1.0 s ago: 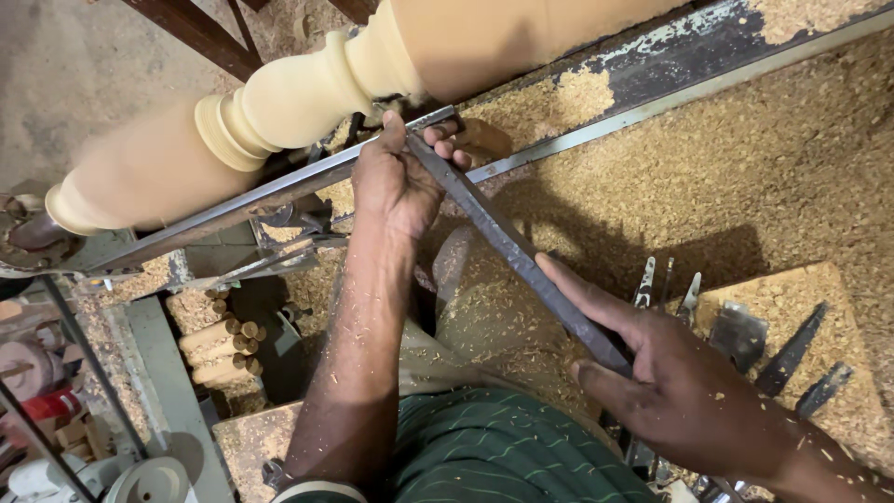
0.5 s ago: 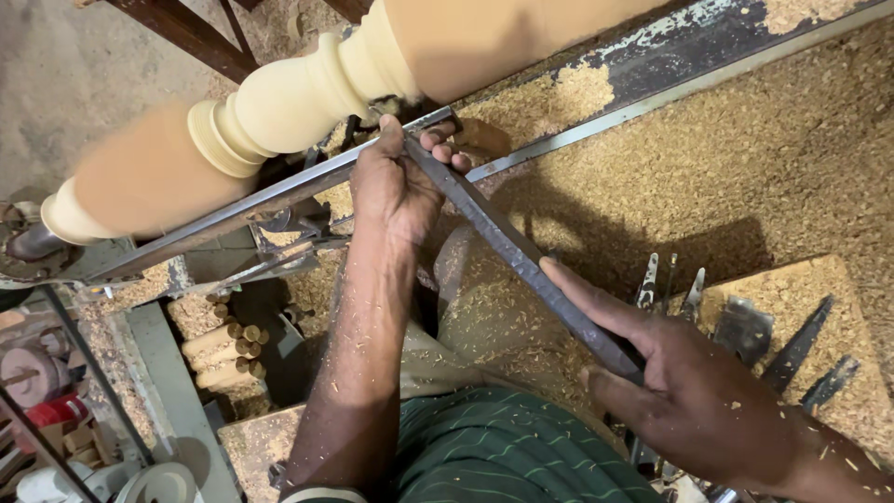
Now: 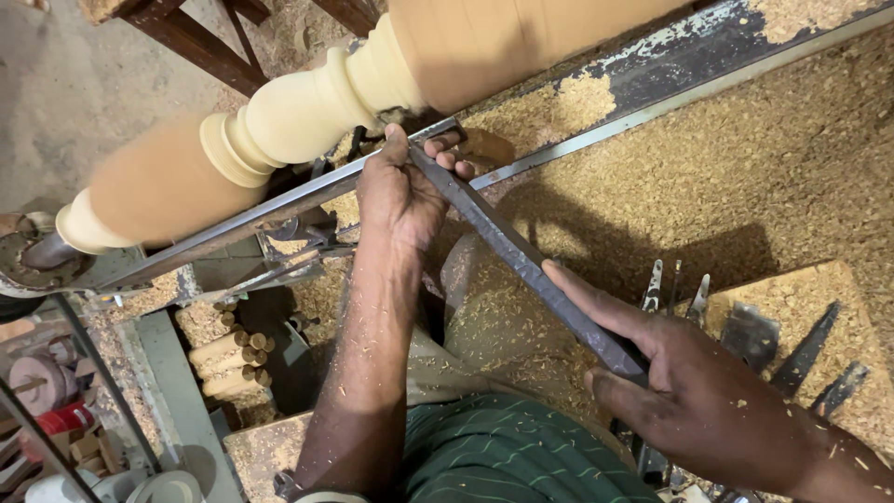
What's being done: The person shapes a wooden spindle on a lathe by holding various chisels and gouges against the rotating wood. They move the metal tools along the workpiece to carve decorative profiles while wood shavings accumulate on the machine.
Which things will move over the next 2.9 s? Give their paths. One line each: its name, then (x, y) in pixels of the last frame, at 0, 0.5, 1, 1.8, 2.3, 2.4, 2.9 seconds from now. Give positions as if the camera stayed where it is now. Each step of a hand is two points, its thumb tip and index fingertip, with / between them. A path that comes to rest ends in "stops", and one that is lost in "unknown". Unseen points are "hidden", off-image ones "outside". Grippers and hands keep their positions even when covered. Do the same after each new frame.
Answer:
long flat dark metal chisel: (520, 260) (519, 255) (518, 255) (472, 270) (459, 261) stops
left hand: (388, 126)/(413, 130) (389, 126)/(420, 129) (388, 124)/(415, 126) (398, 131)/(442, 137) (402, 111)/(450, 126) stops
right hand: (586, 386)/(556, 274) (596, 385)/(562, 274) (591, 382)/(560, 276) (498, 390)/(518, 311) (467, 390)/(490, 319) (463, 389)/(484, 319) (477, 385)/(495, 316)

